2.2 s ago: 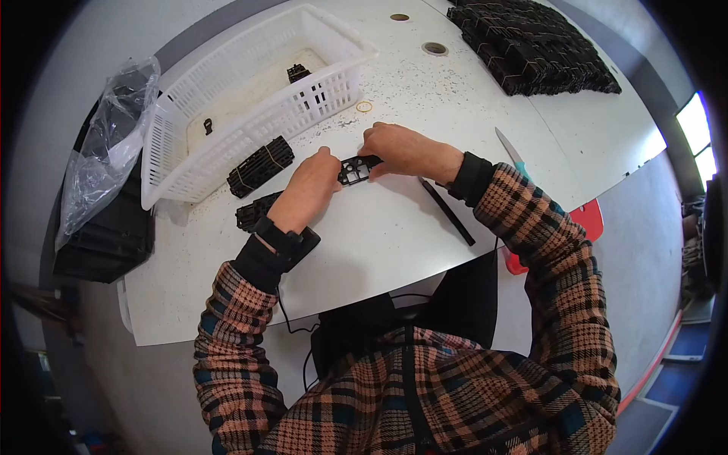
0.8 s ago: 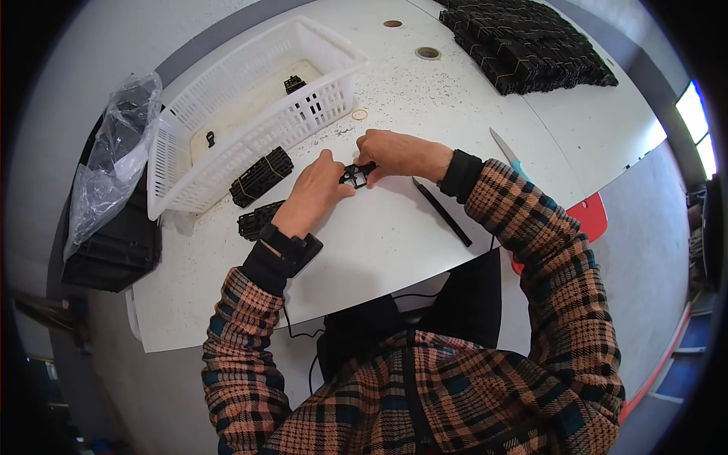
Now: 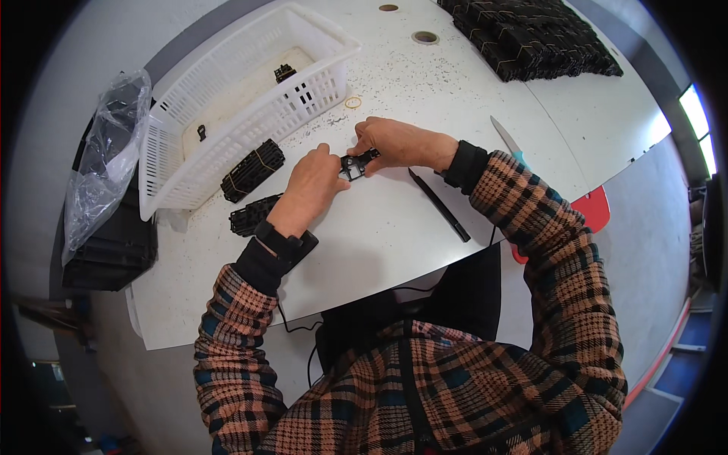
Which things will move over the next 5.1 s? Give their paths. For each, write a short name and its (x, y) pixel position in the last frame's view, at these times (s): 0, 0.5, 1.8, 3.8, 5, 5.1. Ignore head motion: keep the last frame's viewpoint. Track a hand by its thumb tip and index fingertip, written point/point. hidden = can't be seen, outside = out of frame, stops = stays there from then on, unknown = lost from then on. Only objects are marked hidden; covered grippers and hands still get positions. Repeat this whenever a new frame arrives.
left hand: (343, 187)/(330, 173) (344, 185)/(332, 164) (459, 269)/(451, 242) (234, 166)/(259, 147) (290, 167)/(307, 153) (287, 180)/(304, 165)
right hand: (372, 175)/(349, 156) (350, 153)/(341, 124) (400, 94)/(365, 88) (330, 290)/(310, 291) (329, 340)/(314, 326) (335, 339)/(318, 321)

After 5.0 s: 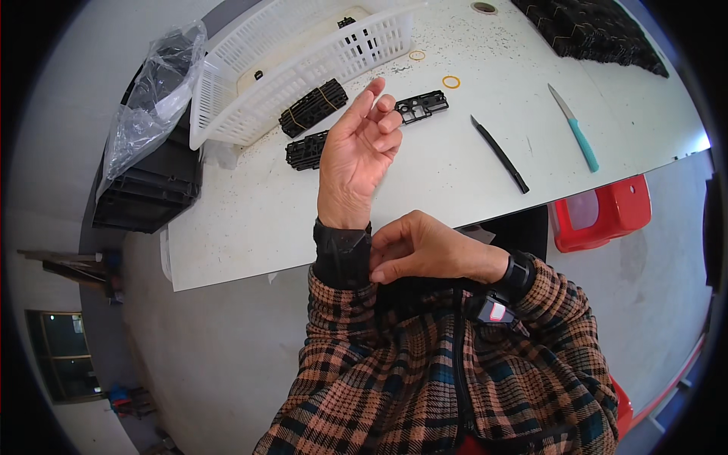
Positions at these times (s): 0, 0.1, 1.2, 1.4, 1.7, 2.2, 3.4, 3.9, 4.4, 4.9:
black perforated plastic frame: (312, 148) (312, 148) (312, 148) (312, 148) (314, 147) (313, 146) (451, 191) (452, 202) (447, 243) (406, 173)
left hand: (360, 91)/(377, 82) (356, 102)/(373, 92) (312, 173)/(305, 144) (314, 176)/(304, 150) (315, 179)/(305, 154) (316, 176)/(305, 152) (422, 232)/(396, 174) (404, 224)/(401, 185) (444, 236)/(449, 215) (392, 196)/(392, 197)
right hand: (378, 276)/(363, 261) (385, 276)/(368, 257) (468, 190)/(439, 188) (467, 193)/(439, 188) (463, 191)/(437, 191) (461, 194)/(436, 193) (501, 182)/(495, 188) (504, 183)/(494, 189) (449, 219)/(438, 233) (516, 155)/(516, 155)

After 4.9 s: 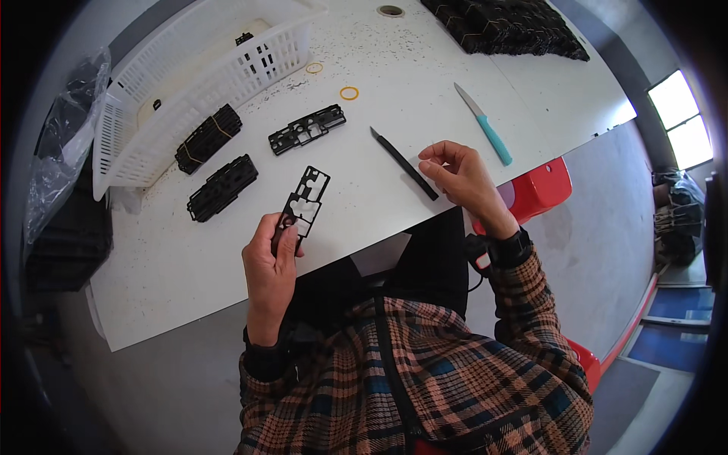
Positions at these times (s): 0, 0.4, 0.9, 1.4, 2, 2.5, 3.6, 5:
black perforated plastic frame: (300, 210) (296, 212) (274, 221) (287, 214) (314, 208) (324, 204) (328, 199) (335, 185)
black utility knife: (405, 164) (398, 161) (437, 151) (455, 138) (429, 153) (380, 189) (370, 188) (394, 186)
left hand: (294, 226)/(295, 226) (287, 228)/(288, 226) (266, 240)/(267, 236) (275, 232)/(272, 227) (303, 220)/(301, 218) (310, 217)/(309, 211) (317, 221)/(314, 210) (316, 201)/(311, 204)
right hand: (421, 161)/(421, 161) (412, 173)/(422, 167) (440, 171)/(440, 168) (456, 165)/(456, 143) (442, 175)/(426, 163) (408, 212)/(384, 185) (402, 219)/(367, 179) (416, 212)/(388, 179)

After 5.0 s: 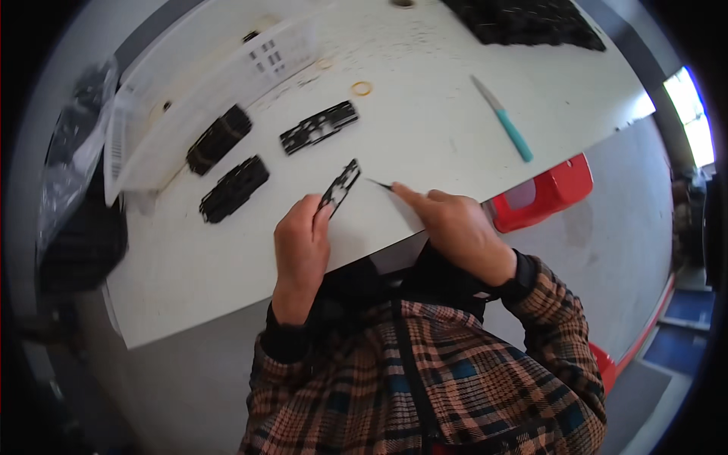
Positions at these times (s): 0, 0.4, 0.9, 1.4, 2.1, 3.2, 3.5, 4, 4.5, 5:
black perforated plastic frame: (337, 191) (324, 200) (329, 199) (333, 197) (336, 195) (305, 207) stops
black utility knife: (397, 191) (379, 197) (376, 187) (377, 190) (374, 187) (351, 227) (337, 230) stops
left hand: (317, 209)/(313, 212) (314, 217)/(309, 221) (318, 216)/(316, 219) (324, 220)/(319, 217) (328, 220)/(324, 218) (302, 192)/(285, 203) (304, 189)/(285, 199) (307, 192)/(287, 198) (307, 193)/(286, 203) (309, 195)/(287, 205)
right hand: (423, 216)/(392, 183) (407, 214)/(381, 186) (406, 211)/(377, 180) (404, 212)/(374, 178) (407, 215)/(375, 174) (390, 250)/(356, 219) (382, 255)/(344, 222) stops

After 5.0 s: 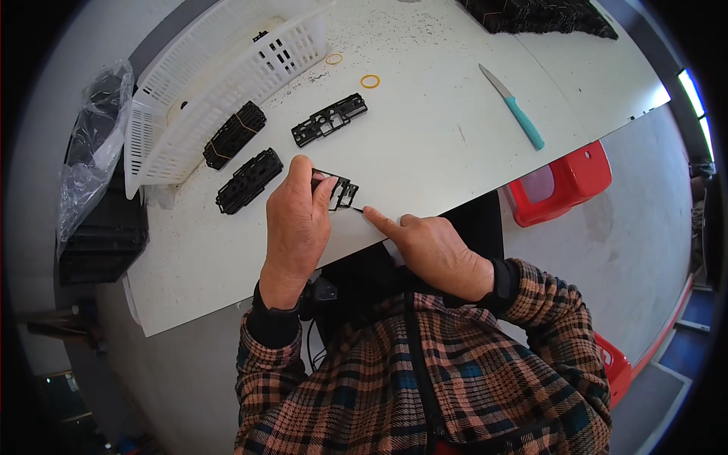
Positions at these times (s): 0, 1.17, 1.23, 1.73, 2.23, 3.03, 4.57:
black perforated plastic frame: (332, 189) (336, 189) (335, 189) (335, 188) (333, 190) (330, 192) (329, 211)
black utility knife: (364, 212) (366, 211) (367, 211) (361, 213) (364, 213) (361, 213) (388, 223)
right hand: (405, 238)/(372, 205) (405, 240)/(373, 202) (405, 239)/(374, 203) (405, 244)/(369, 208) (405, 244)/(371, 208) (404, 241)/(370, 206) (419, 243)/(395, 214)

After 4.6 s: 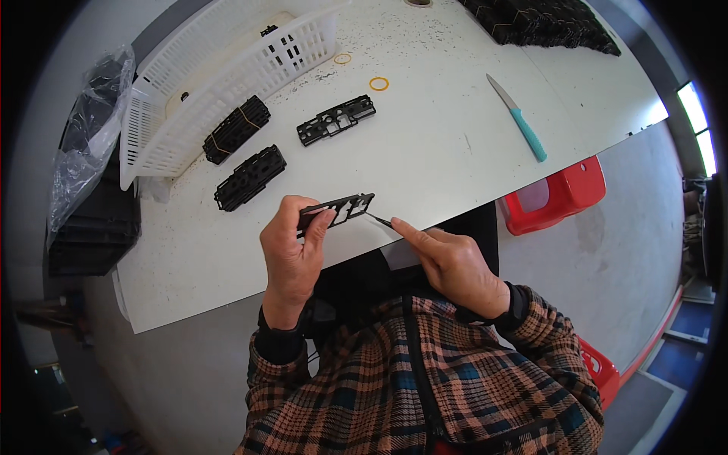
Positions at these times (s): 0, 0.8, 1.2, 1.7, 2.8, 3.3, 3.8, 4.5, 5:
black perforated plastic frame: (334, 212) (359, 210) (361, 210) (363, 207) (365, 223) (365, 221) (325, 201) (352, 197) (355, 201)
black utility knife: (392, 226) (382, 220) (385, 218) (386, 216) (424, 202) (421, 193) (413, 213) (377, 213) (382, 213)
left hand: (328, 209)/(313, 213) (364, 214)/(346, 214) (365, 214)/(348, 215) (364, 213)/(347, 216) (337, 219)/(327, 225) (343, 222)/(334, 222) (312, 204)/(311, 205) (350, 197)/(340, 198) (353, 202)/(343, 203)
right hand: (422, 248)/(400, 218) (423, 250)/(389, 216) (426, 252)/(395, 213) (421, 247)/(396, 211) (411, 238)/(399, 230) (406, 231)/(412, 227) (426, 231)/(412, 206) (419, 245)/(384, 208) (421, 248)/(388, 209)

